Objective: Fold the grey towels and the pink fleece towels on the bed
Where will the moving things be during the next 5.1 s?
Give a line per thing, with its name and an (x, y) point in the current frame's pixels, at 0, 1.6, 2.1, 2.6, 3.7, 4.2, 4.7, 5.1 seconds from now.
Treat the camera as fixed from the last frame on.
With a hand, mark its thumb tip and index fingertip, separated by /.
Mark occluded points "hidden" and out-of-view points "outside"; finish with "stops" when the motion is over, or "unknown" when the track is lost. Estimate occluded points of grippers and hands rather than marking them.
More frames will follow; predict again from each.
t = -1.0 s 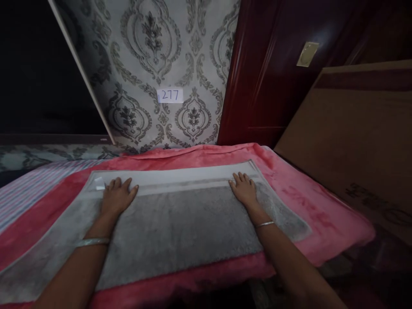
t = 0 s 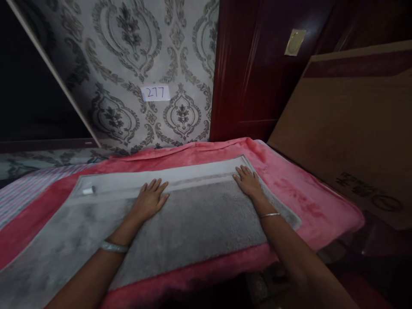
grey towel: (169, 219) (177, 217) (178, 215) (172, 220) stops
left hand: (166, 195)/(166, 184) (24, 255)/(18, 264) (21, 260)/(10, 273) (76, 235)/(69, 226) unknown
right hand: (234, 175)/(236, 168) (277, 200)/(280, 204) (284, 205)/(286, 210) (257, 201)/(259, 190) (184, 231)/(180, 213) (209, 212)/(204, 196) (211, 216)/(207, 200) (229, 255)/(221, 233)

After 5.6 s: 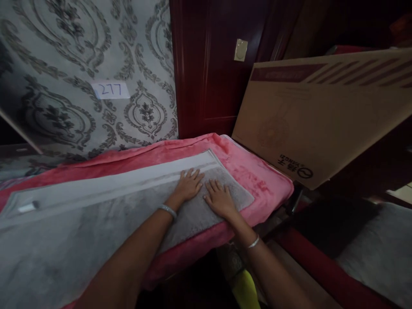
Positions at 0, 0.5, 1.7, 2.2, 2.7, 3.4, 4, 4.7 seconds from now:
left hand: (202, 182)/(204, 174) (203, 185)/(204, 175) (149, 240)/(154, 214) unknown
right hand: (203, 195)/(205, 183) (211, 176)/(207, 169) (193, 178)/(191, 173) (132, 213)/(124, 204) (86, 237)/(78, 225) (88, 245)/(79, 231) unknown

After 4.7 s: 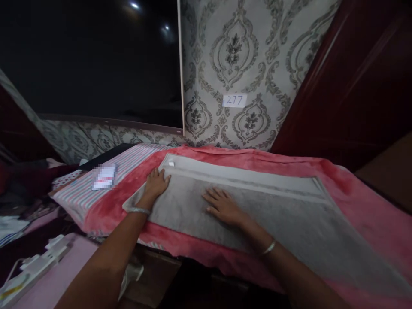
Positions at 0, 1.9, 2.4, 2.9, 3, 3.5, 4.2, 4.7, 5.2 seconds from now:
left hand: (169, 176)/(163, 170) (175, 185)/(175, 174) (193, 187)/(194, 177) (201, 187)/(200, 176) (215, 195)/(217, 181) unknown

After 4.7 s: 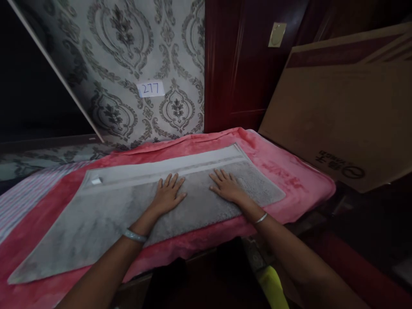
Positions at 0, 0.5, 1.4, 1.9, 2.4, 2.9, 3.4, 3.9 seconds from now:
grey towel: (171, 196) (171, 196) (171, 196) (168, 209) (183, 200) (196, 193) (200, 189) (200, 192)
right hand: (209, 187)/(209, 174) (235, 188)/(236, 177) unknown

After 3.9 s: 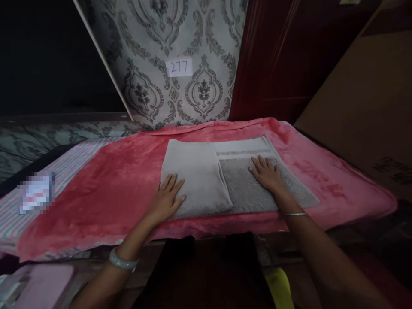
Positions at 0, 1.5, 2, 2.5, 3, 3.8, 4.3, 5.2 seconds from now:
left hand: (183, 196)/(182, 181) (186, 185)/(187, 173) (186, 157)/(181, 148) (186, 156)/(182, 149) (207, 212)/(215, 191) (206, 214)/(216, 192) (199, 209)/(204, 191) (194, 216)/(199, 191)
right hand: (251, 168)/(252, 159) (215, 166)/(214, 156) (194, 174)/(196, 161) (195, 174)/(196, 161) (196, 160)/(195, 152) (199, 152)/(199, 145) (180, 171)/(176, 162) (168, 166)/(166, 157)

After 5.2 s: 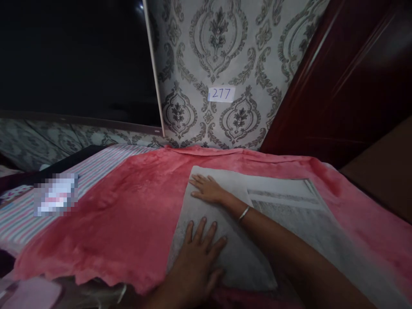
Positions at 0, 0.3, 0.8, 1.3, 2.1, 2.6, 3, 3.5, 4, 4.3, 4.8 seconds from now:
grey towel: (250, 227) (250, 227) (250, 227) (250, 227) (243, 219) (231, 219) (232, 222) (226, 216) stops
left hand: (216, 273)/(228, 239) (218, 276)/(229, 240) (216, 260)/(228, 237) (215, 251)/(223, 231) (268, 250)/(266, 224) (226, 186)/(230, 179) (240, 203)/(236, 184) (223, 201)/(225, 181) (221, 207)/(223, 185) (222, 208)/(225, 186) (223, 208)/(221, 185)
right hand: (192, 191)/(190, 179) (190, 181)/(191, 170) (211, 193)/(209, 177) (241, 201)/(238, 185) (344, 234)/(331, 226) unknown

